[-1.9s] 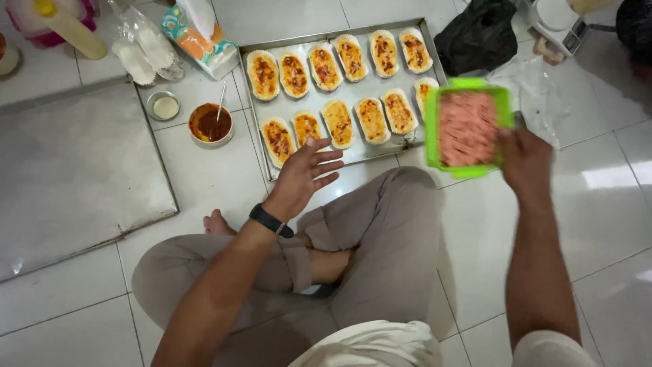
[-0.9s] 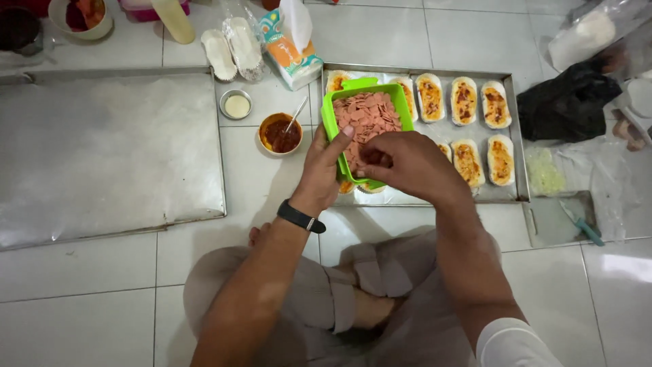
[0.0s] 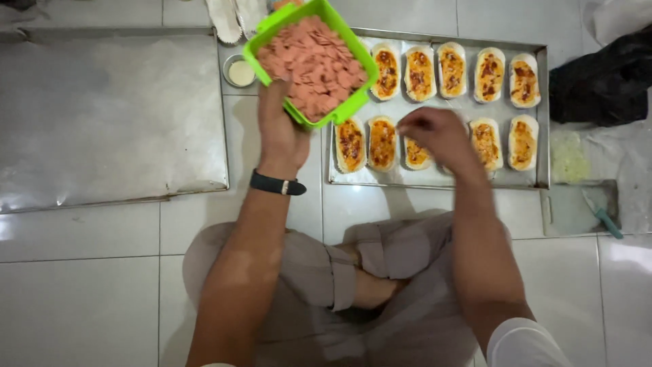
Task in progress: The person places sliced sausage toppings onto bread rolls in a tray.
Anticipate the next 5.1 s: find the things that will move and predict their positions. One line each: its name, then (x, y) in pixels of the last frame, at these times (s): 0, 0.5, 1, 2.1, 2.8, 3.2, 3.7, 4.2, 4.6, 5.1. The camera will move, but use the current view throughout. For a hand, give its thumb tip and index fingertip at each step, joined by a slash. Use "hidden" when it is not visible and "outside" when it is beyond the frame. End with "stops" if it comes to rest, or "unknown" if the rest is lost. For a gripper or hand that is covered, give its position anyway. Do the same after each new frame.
green container of sliced sausage: (311, 64) (295, 64) (302, 65) (366, 110) (292, 69) (291, 72) (297, 71) (300, 72) stops
pink sausage slice: (402, 128) (348, 159) (347, 159) hidden (343, 163) stops
pinch of pink sausage slices: hidden hidden hidden (356, 148) (391, 127) (348, 154) (348, 157) (358, 143) (354, 145) (348, 145)
left hand: (284, 80)/(280, 54) (266, 76)/(272, 55) (272, 76)/(276, 56) (338, 111)/(343, 92) (259, 81)/(267, 68) (257, 77)/(267, 58) (260, 75)/(267, 59) (261, 76)/(267, 61) stops
right hand: (402, 132)/(402, 127) (350, 165)/(350, 161) (349, 158)/(353, 152) (360, 155)/(361, 144) (393, 122)/(392, 119) (354, 158)/(349, 152) (351, 160)/(347, 157) (362, 148)/(359, 139) (356, 148)/(355, 140) (350, 147)/(348, 138)

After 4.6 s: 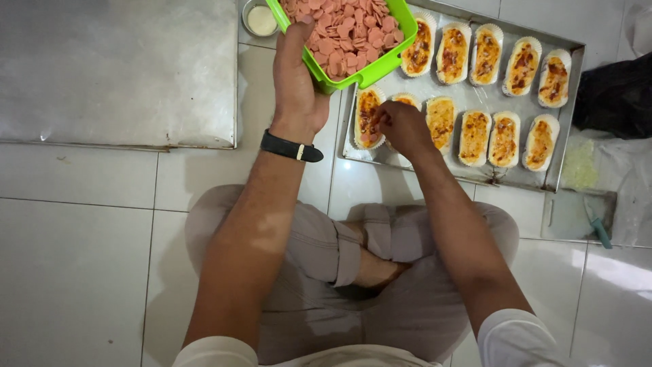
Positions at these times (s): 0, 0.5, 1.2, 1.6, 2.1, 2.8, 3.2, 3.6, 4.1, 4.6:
green container of sliced sausage: (344, 29) (346, 30) (348, 31) (349, 33) (399, 69) (398, 69) (348, 35) (351, 35) stops
pinch of pink sausage slices: (377, 120) (371, 119) (364, 119) (368, 130) stops
left hand: (303, 25)/(311, 8) (300, 27)/(310, 13) (304, 22)/(314, 9) (309, 29)/(317, 16) (368, 65)/(375, 46) (366, 65)/(374, 49) (313, 33)/(319, 13) (308, 32)/(316, 16) (313, 30)/(323, 14) (312, 32)/(323, 17)
right hand: (378, 124)/(378, 116) (372, 122)/(371, 112) (365, 126)/(363, 111) (408, 91)/(404, 78) (409, 93)/(411, 70) (413, 93)/(417, 81) (431, 100)/(430, 90) (372, 125)/(373, 115) (384, 119)/(387, 109) (375, 121)/(382, 112)

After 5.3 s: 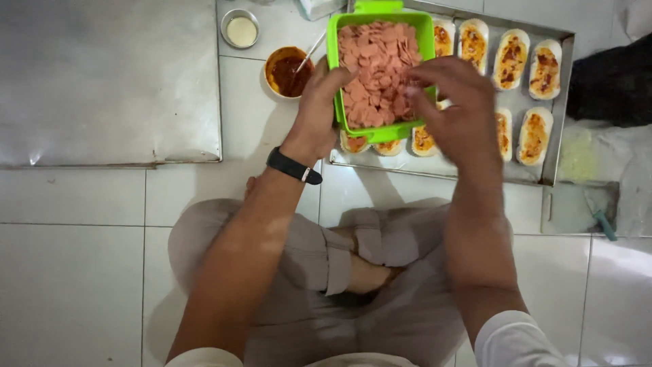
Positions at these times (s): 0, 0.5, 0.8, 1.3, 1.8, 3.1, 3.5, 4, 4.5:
green container of sliced sausage: (382, 73) (392, 89) (387, 85) (384, 82) (377, 77) (332, 54) (337, 55) stops
pinch of pink sausage slices: hidden (374, 91) (372, 87) (378, 83) (395, 87) (370, 119) (369, 115) (372, 114) (373, 111)
left hand: (348, 72)/(355, 55) (365, 85)/(371, 67) (358, 81)/(365, 65) (356, 78)/(363, 60) (348, 72)/(355, 60) (285, 47)/(290, 31) (287, 47)/(295, 33) (286, 47)/(297, 32) (288, 46)/(304, 33)
right hand: (412, 84)/(412, 69) (385, 102)/(383, 85) (381, 98)/(380, 83) (385, 96)/(386, 82) (402, 89)/(396, 75) (368, 124)/(369, 115) (370, 122)/(367, 113) (372, 114)/(370, 110) (376, 108)/(370, 105)

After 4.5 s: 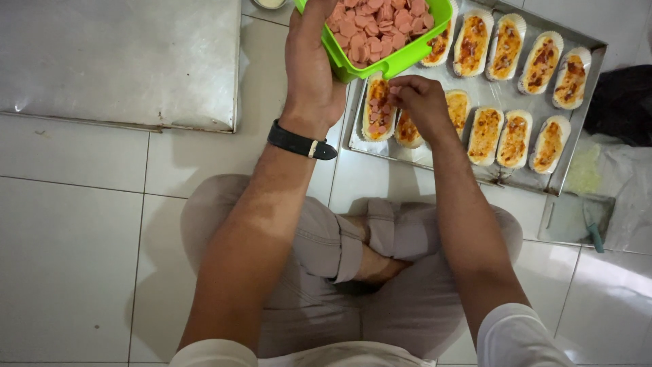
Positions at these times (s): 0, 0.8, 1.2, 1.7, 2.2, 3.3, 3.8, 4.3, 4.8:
right hand: (396, 89)/(391, 85) (389, 91)/(392, 80) (399, 83)/(401, 76) (397, 91)/(394, 86) (391, 97)/(390, 90) (379, 104)/(376, 96) (380, 107)/(380, 99) (382, 94)/(390, 84) (379, 111)/(385, 101)

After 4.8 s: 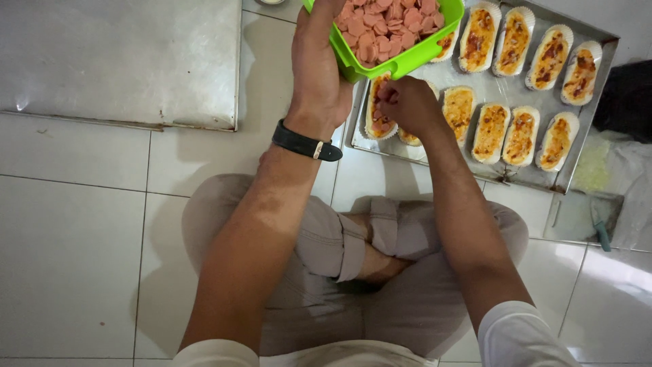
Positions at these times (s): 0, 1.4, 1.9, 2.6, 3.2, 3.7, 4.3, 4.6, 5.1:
green container of sliced sausage: (386, 21) (385, 24) (381, 21) (390, 22) (395, 25) (410, 37) (429, 62) (431, 62) (420, 40)
pinch of pink sausage slices: hidden (407, 89) (428, 96) (412, 123) stops
left hand: (329, 1)/outside outside (328, 1)/outside outside (346, 6)/outside (372, 24)/(382, 9) (402, 53)/(408, 36) (409, 52)/(413, 33) (385, 35)/(393, 24)
right hand: (381, 107)/(387, 97) (409, 88)/(408, 83) (434, 93)/(428, 86) (418, 126)/(413, 116) (407, 127)/(411, 117) (505, 67)/(500, 52) (434, 69)/(439, 39) (426, 71)/(431, 47) (468, 45)/(475, 37)

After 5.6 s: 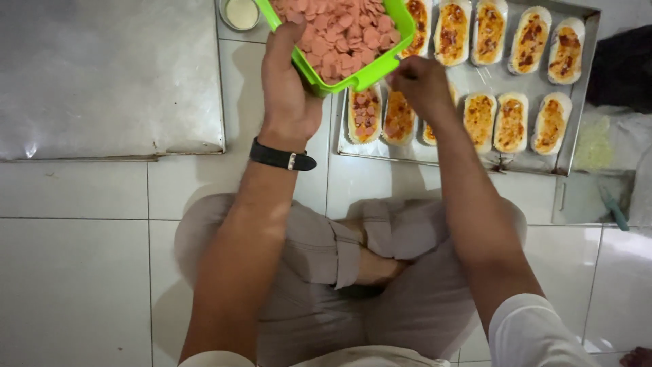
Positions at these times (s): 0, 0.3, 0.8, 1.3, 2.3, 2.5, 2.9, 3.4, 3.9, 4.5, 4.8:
green container of sliced sausage: (338, 33) (351, 35) (354, 35) (355, 34) (385, 62) (386, 62) (375, 50) (362, 45) stops
pinch of pink sausage slices: hidden hidden hidden hidden (386, 81) (385, 84) (442, 60) (413, 126) (399, 131) stops
left hand: (293, 27)/(307, 10) (305, 27)/(318, 5) (306, 26)/(317, 8) (308, 29)/(315, 11) (353, 61)/(359, 44) (356, 61)/(359, 43) (341, 52)/(347, 38) (330, 43)/(342, 23) (327, 44)/(336, 29) stops
right hand: (396, 77)/(394, 74) (369, 90)/(378, 73) (372, 78)/(375, 59) (371, 79)/(371, 64) (393, 91)/(391, 72) (391, 93)/(391, 72) (452, 61)/(451, 50) (415, 126)/(417, 123) (400, 135)/(399, 130) stops

